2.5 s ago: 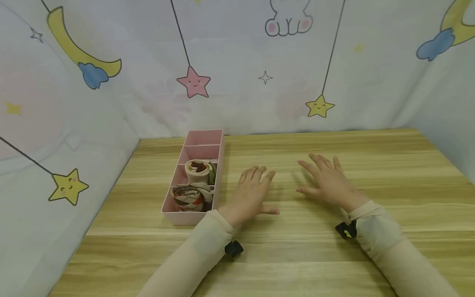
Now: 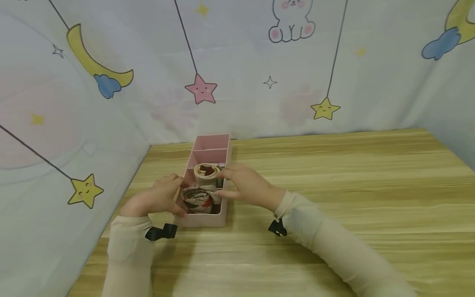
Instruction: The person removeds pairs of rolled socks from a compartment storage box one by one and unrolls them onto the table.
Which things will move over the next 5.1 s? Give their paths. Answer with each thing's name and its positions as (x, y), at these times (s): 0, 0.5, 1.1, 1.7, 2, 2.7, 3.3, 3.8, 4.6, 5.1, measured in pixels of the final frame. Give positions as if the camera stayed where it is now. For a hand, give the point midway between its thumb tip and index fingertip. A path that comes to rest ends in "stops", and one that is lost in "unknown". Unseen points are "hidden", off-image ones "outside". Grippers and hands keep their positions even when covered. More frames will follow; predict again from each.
beige argyle sock: (200, 200) (195, 198) (195, 200) (194, 197) (197, 192) (211, 183) (231, 180) (251, 185) (262, 200) (277, 195)
beige argyle sock: (200, 200) (195, 198) (195, 200) (194, 197) (197, 192) (211, 183) (231, 180) (251, 185) (262, 200) (277, 195)
left hand: (186, 200) (186, 200) (186, 201) (187, 200) (186, 199) (190, 198) (205, 194) (224, 191) (249, 198) (264, 202)
right hand: (212, 185) (191, 196) (196, 198) (196, 194) (197, 188) (209, 179) (230, 174) (251, 180) (264, 192) (274, 184)

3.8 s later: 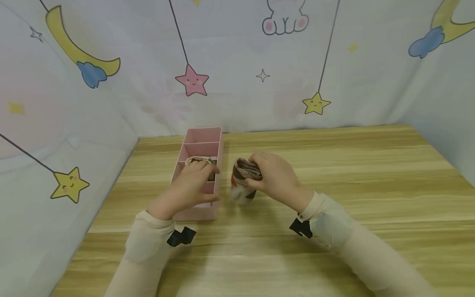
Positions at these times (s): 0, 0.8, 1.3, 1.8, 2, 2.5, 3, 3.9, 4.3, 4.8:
beige argyle sock: (243, 179) (254, 194) (269, 189) (272, 194) (272, 195) (271, 196) (266, 200) (264, 203) (265, 200) (263, 198)
beige argyle sock: (243, 179) (254, 194) (269, 189) (272, 194) (272, 195) (271, 196) (266, 200) (264, 203) (265, 200) (263, 198)
left hand: (216, 185) (241, 192) (256, 196) (255, 193) (254, 192) (253, 188) (249, 195) (252, 189) (256, 206) (258, 213)
right hand: (243, 174) (257, 186) (266, 178) (269, 181) (272, 183) (272, 185) (267, 188) (259, 194) (259, 195) (260, 191)

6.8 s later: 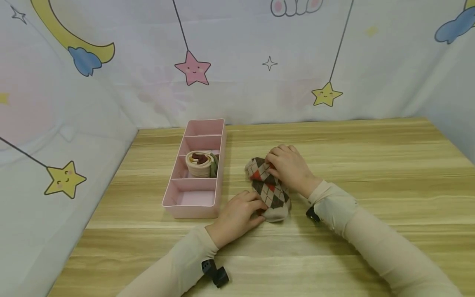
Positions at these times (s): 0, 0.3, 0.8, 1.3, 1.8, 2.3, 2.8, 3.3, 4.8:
right hand: (263, 167) (261, 169) (262, 174) (262, 167) (264, 157) (263, 151) (264, 153) (262, 156) (265, 159)

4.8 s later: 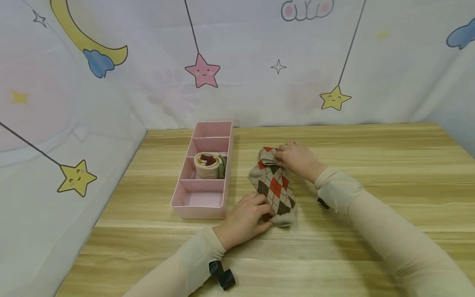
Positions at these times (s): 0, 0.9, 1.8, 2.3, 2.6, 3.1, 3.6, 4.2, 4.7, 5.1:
beige argyle sock: (275, 186) (272, 186) (265, 179) (266, 179) (265, 179) (266, 181) (267, 178) (273, 175) (300, 167) (323, 169)
left hand: (269, 219) (269, 219) (269, 219) (269, 221) (269, 221) (266, 220) (264, 216) (268, 210) (282, 208) (296, 208)
right hand: (272, 161) (278, 157) (278, 138) (278, 137) (278, 136) (278, 139) (274, 139) (275, 129) (288, 125) (302, 126)

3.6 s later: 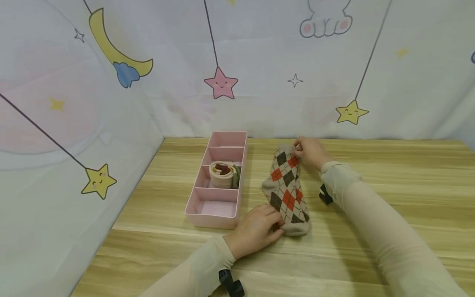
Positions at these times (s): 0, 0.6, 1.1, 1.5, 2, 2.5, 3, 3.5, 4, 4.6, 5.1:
beige argyle sock: (286, 190) (292, 187) (315, 181) (334, 184) (345, 190) (337, 187) (335, 192) (339, 178) stops
left hand: (277, 227) (281, 221) (296, 220) (310, 221) (322, 226) (325, 228) (322, 235) (320, 228) (306, 214) (259, 194) (224, 187)
right hand: (288, 150) (290, 140) (303, 136) (317, 138) (324, 142) (321, 145) (322, 149) (325, 146) (323, 144) (303, 145) (275, 151)

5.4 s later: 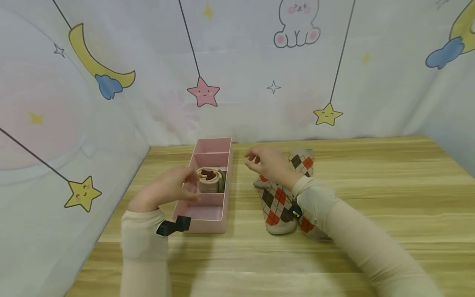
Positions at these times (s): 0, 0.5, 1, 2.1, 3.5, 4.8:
rolled cream socks with maroon and green patches: (211, 180) (211, 180) (210, 179) (207, 178) (215, 168) (253, 166)
left hand: (196, 190) (185, 189) (181, 190) (183, 191) (190, 184) (230, 174)
right hand: (241, 161) (216, 171) (208, 176) (205, 177) (214, 161) (248, 158)

